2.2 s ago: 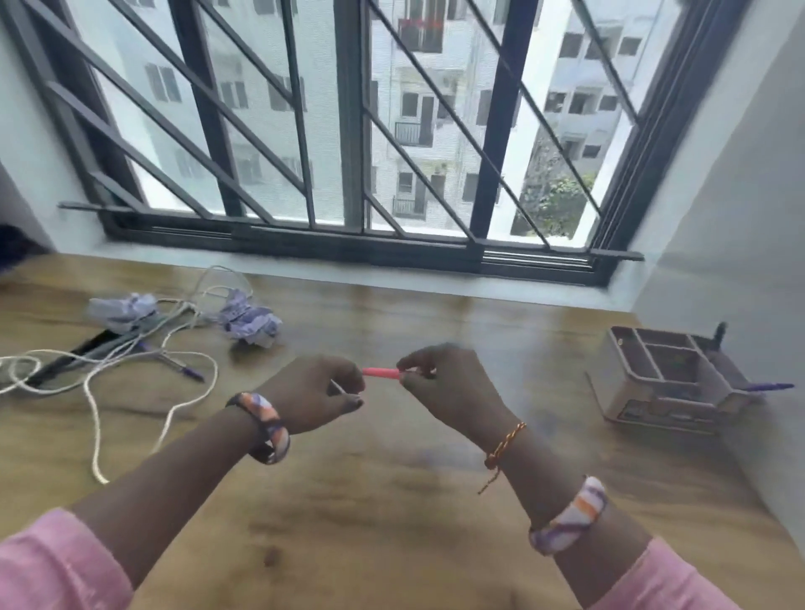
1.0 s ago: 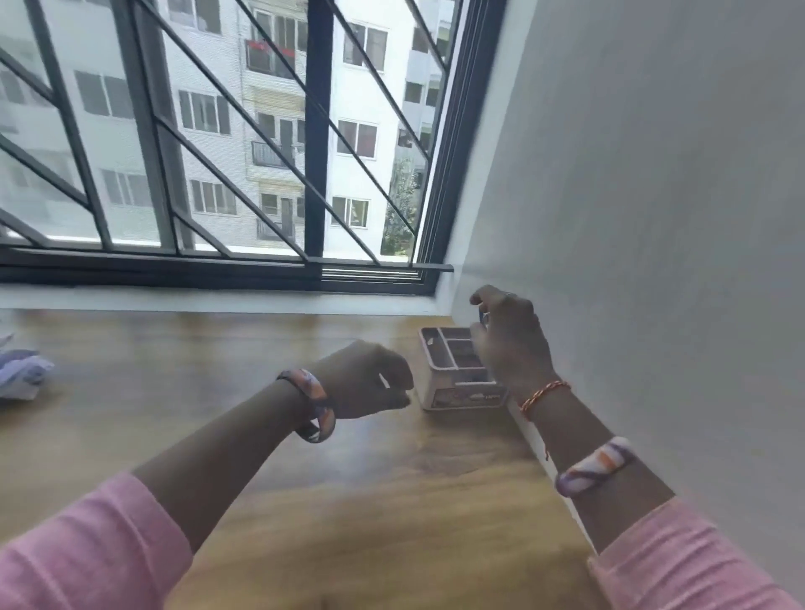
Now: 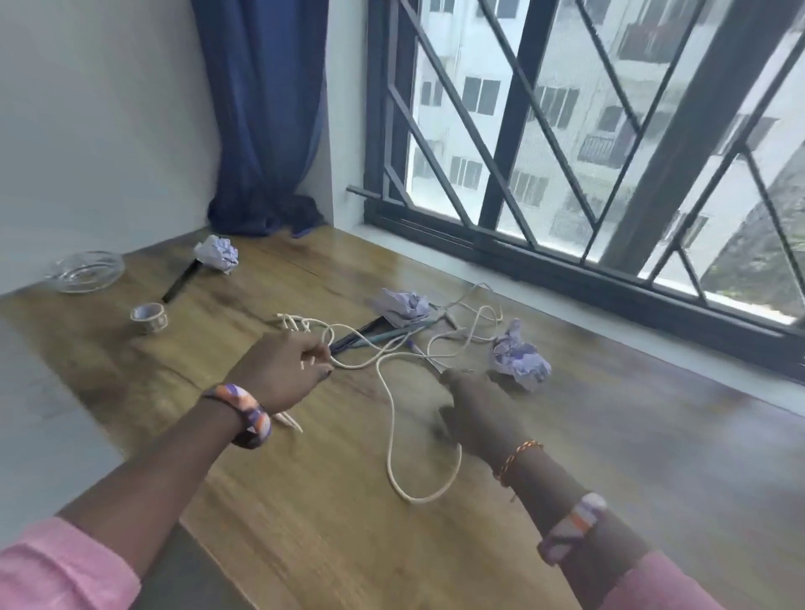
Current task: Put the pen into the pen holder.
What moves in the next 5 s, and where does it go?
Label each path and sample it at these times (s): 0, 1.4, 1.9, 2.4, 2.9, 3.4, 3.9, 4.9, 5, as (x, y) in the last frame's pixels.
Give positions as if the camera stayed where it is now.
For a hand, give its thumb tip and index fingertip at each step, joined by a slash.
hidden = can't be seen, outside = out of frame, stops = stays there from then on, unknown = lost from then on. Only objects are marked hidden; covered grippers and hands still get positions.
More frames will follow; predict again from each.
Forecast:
clear pen with blue tip: (428, 358) (508, 375) outside outside hidden hidden hidden hidden hidden
grey-green pen: (387, 336) (477, 290) outside outside hidden hidden hidden hidden hidden
black pen: (356, 336) (356, 336) (356, 336) (356, 336) (356, 336) (356, 336) (415, 349) (310, 254) (315, 239)
black pen: (181, 280) (181, 280) (181, 280) (181, 280) (181, 280) (181, 280) (181, 280) (156, 200) (168, 178)
left hand: (327, 368)/(329, 363) (458, 327)/(462, 328) outside outside outside (654, 480)/(641, 470) (283, 367)/(286, 368) (148, 213)/(157, 213) (157, 185)/(165, 184)
right hand: (450, 402)/(443, 381) (548, 353)/(542, 354) outside unknown

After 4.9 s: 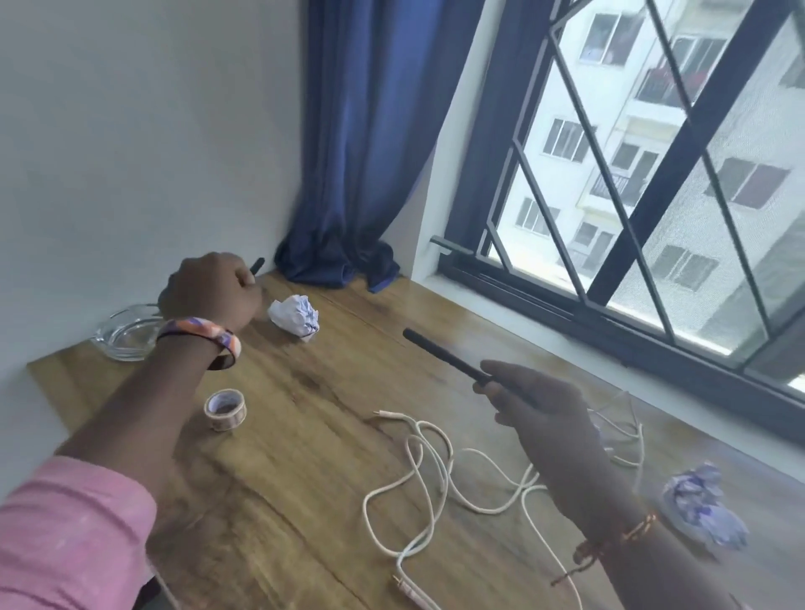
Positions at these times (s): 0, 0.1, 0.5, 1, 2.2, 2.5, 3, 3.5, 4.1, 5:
black pen: (463, 366) (474, 348) (682, 436) outside hidden hidden hidden hidden hidden hidden
black pen: (255, 267) (283, 248) (562, 368) outside hidden hidden hidden hidden hidden hidden
left hand: (245, 284)/(252, 282) (270, 257)/(277, 254) (559, 333)/(549, 330) outside unknown
right hand: (487, 384)/(475, 365) (501, 376)/(484, 367) (663, 455)/(629, 449) outside unknown

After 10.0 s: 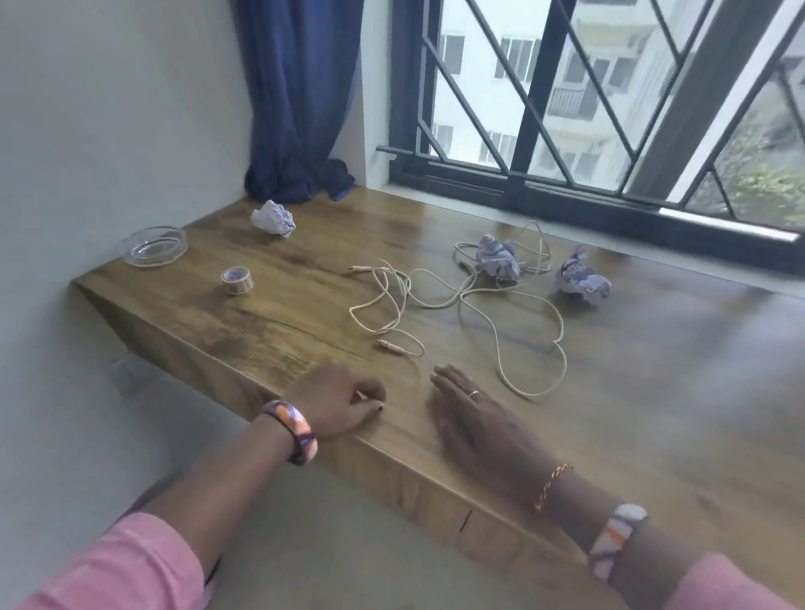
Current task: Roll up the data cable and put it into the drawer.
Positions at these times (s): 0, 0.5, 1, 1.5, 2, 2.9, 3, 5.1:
small tape roll: (237, 279) (237, 279) (237, 279) (237, 279) (253, 280) (278, 284) stops
wooden drawer: (321, 453) (321, 453) (321, 453) (321, 453) (321, 453) (321, 453) (321, 453) (277, 429)
left hand: (381, 401)/(386, 400) (379, 339)/(378, 337) (384, 324)/(375, 293) (342, 273)/(342, 279) (259, 283)/(267, 272) (271, 430)/(313, 398) (247, 453)/(286, 421) (126, 446)/(111, 455)
right hand: (443, 417)/(428, 370) (405, 380)/(383, 307) (402, 319)/(407, 288) (419, 327)/(406, 304) (296, 330)/(291, 325) (305, 473)/(298, 463) (289, 522)/(279, 508) outside

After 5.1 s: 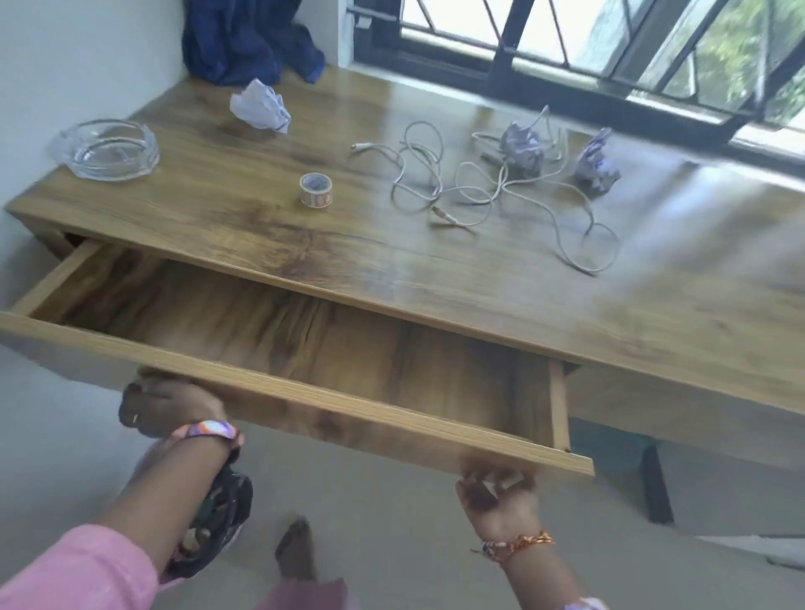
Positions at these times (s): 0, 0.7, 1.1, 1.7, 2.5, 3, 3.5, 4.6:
small tape roll: (316, 190) (316, 190) (316, 190) (316, 190) (316, 190) (316, 190) (316, 190) (369, 222)
wooden drawer: (302, 352) (281, 384) (231, 455) (158, 581) (268, 493) stops
left hand: (214, 391)/(187, 406) (348, 451)/(368, 445) (329, 609)/(340, 585) outside outside (731, 553)/(698, 514) (439, 326)/(427, 319) (366, 270)/(331, 246)
right hand: (519, 465)/(505, 472) (459, 499)/(429, 485) outside outside outside outside (528, 352)/(503, 337) (369, 243)/(369, 236)

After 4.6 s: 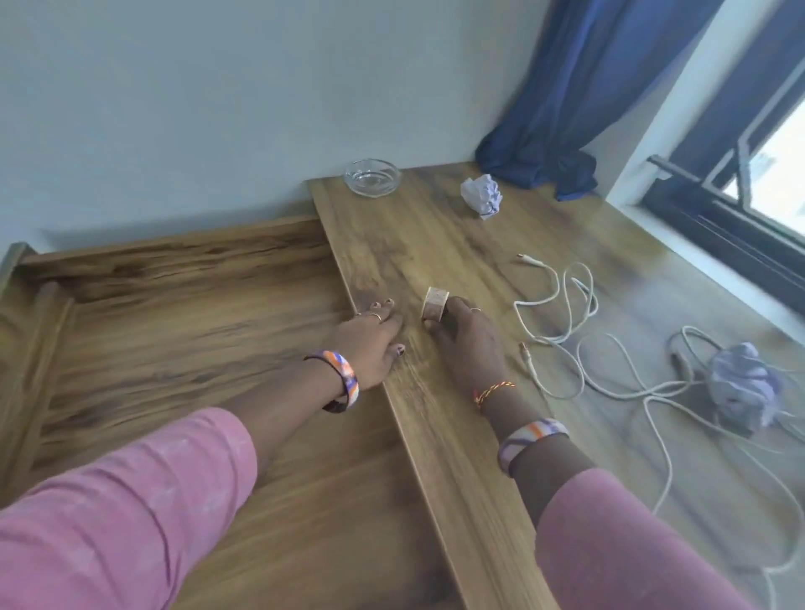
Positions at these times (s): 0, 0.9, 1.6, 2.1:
small tape roll: (435, 304) (418, 555) outside hidden
white data cable: (642, 394) (642, 394) (641, 397) outside
left hand: (402, 337)/(402, 302) (410, 513)/(412, 514) (499, 443)/(504, 420) outside
right hand: (432, 324)/(441, 320) (439, 539)/(441, 494) (696, 592)/(706, 607) unknown

